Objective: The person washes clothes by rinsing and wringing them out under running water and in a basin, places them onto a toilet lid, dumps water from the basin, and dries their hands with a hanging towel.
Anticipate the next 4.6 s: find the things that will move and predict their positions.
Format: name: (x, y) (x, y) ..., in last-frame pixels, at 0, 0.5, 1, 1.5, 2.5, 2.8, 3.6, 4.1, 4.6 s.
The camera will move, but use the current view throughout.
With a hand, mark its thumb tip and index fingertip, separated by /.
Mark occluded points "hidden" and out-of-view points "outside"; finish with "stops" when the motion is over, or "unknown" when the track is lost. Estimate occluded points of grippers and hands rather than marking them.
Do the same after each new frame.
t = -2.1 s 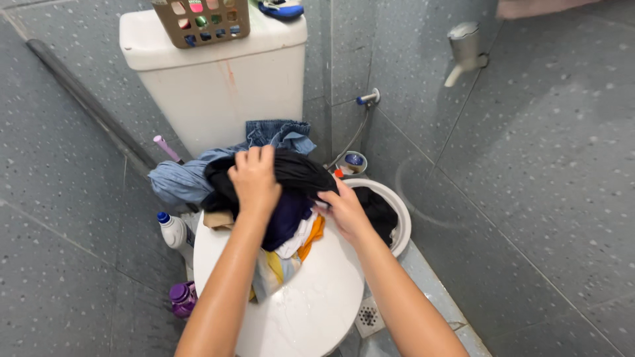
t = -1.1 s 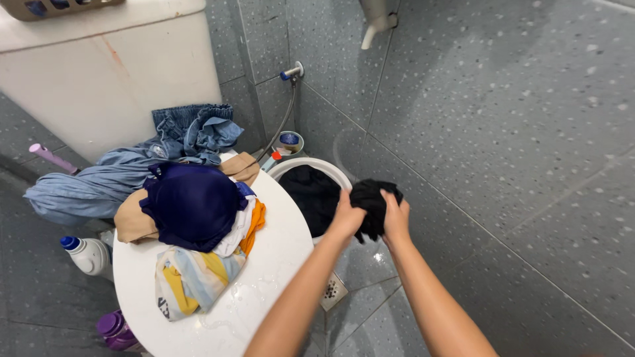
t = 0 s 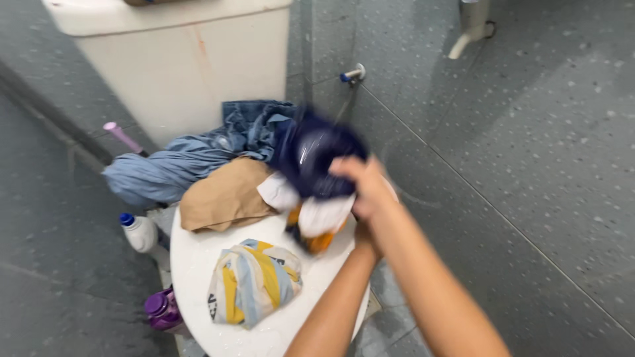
navy, white and orange clothes bundle: (316, 171) (363, 151) (371, 179) (379, 210) (379, 210) (379, 210) hidden hidden hidden
yellow, blue and white striped cloth: (254, 282) (254, 282) (254, 282) (296, 197) (354, 185) stops
tan garment: (226, 196) (226, 196) (226, 196) (226, 196) (239, 184) (345, 120) (381, 193) stops
blue denim trousers: (203, 154) (203, 154) (203, 154) (203, 154) (203, 154) (203, 154) (203, 154) (212, 158) (332, 54)
left hand: (398, 220)/(401, 208) (387, 211)/(388, 198) (386, 204)/(379, 185) (361, 202)/(361, 187) (356, 198)/(355, 182) (354, 198)/(355, 189) (346, 191)/(349, 181) (347, 190)/(348, 182) (343, 187)/(346, 180)
right hand: (335, 166)/(332, 146) (372, 152)/(371, 140) (326, 225)/(339, 190) (313, 221)/(307, 188) (244, 189)/(235, 168) (354, 112)/(370, 90) (358, 153)/(365, 132) (173, 203)/(144, 155) outside

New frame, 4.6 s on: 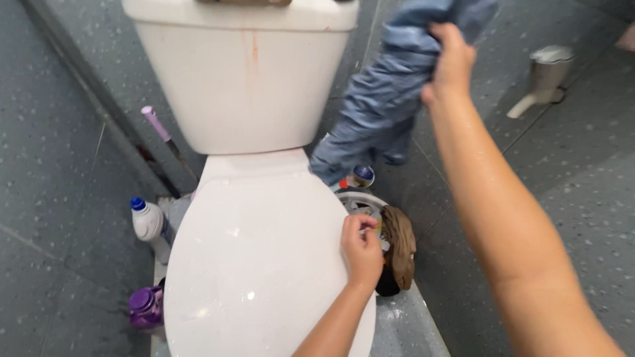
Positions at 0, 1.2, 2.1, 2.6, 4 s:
blue denim trousers: (392, 89) (394, 233) stops
left hand: (369, 230)/(374, 224) (371, 242)/(377, 238) (395, 215)/(391, 216) (484, 154)/(450, 125) (553, 9)/outside
right hand: (437, 22)/(432, 22) (415, 256)/(397, 265) (412, 214)/(424, 221) (498, 172)/(489, 169) outside

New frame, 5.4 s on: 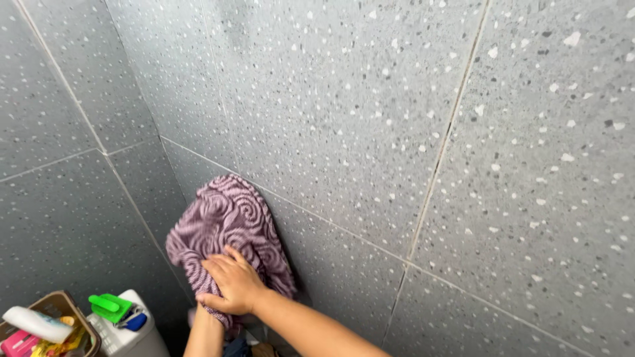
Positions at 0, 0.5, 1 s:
right hand: (200, 298)/(204, 261) (220, 256)/(216, 249) (224, 253)/(227, 251)

